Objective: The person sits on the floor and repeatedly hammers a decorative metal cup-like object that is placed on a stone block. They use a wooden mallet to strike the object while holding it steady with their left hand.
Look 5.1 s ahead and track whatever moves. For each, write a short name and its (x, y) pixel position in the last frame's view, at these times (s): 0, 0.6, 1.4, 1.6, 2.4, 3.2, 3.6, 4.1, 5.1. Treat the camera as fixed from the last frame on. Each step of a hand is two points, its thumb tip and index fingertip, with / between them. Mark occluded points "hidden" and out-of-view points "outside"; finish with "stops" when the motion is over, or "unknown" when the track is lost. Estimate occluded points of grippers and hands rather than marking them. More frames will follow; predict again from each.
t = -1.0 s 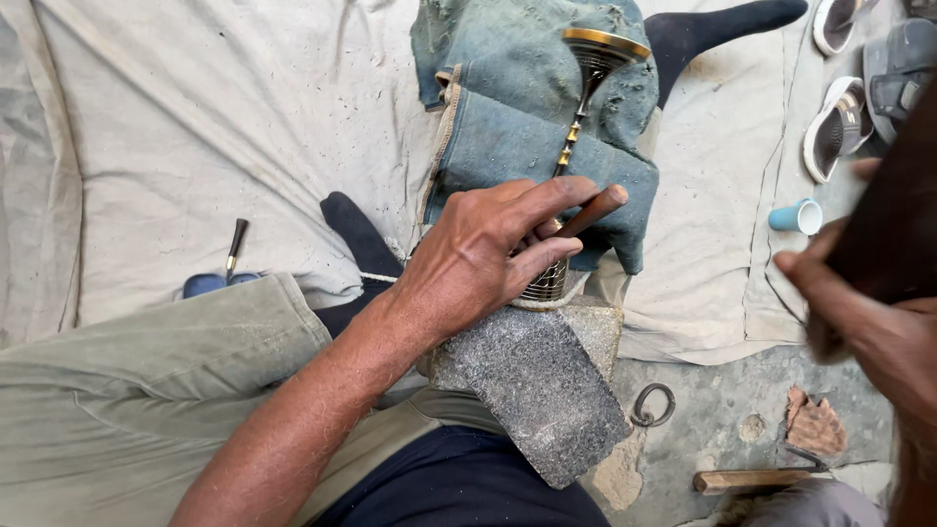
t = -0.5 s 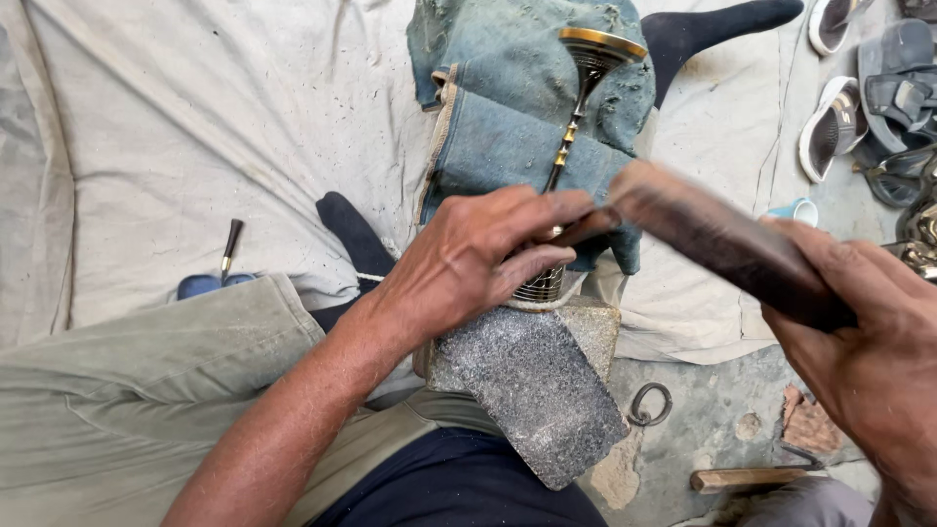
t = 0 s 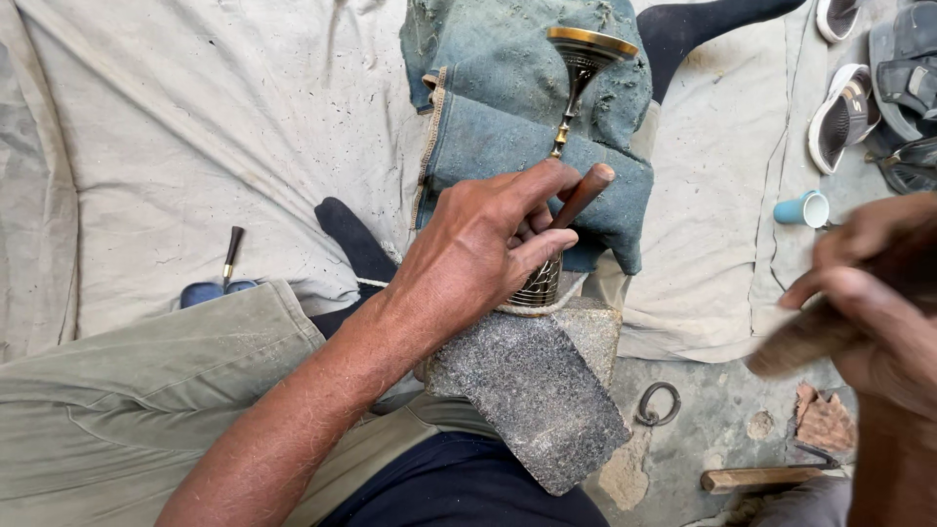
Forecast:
dark wooden mallet stick: (842, 315) (765, 176) (764, 190) (839, 159) (814, 174) (717, 211) (652, 283) (608, 284) (607, 295)
small brown chisel: (580, 199) (588, 199) (585, 208) (587, 211) (573, 214) (576, 227) (340, 274) (280, 325) (542, 216)
left hand: (574, 246)/(587, 180) (573, 249)/(587, 183) (571, 251)/(581, 185) (574, 252)/(591, 184) (567, 261)/(583, 191) (573, 262)/(598, 194) (365, 293)/(338, 244) (265, 352)/(263, 330) (546, 265)/(546, 215)
right hand: (801, 258)/(839, 222) (789, 255)/(800, 212) (768, 275)/(804, 217) (768, 271)/(795, 228) (759, 285)/(787, 223) (758, 276)/(761, 197) (621, 294)/(631, 273) (582, 306)/(587, 290) (579, 309)/(586, 291)

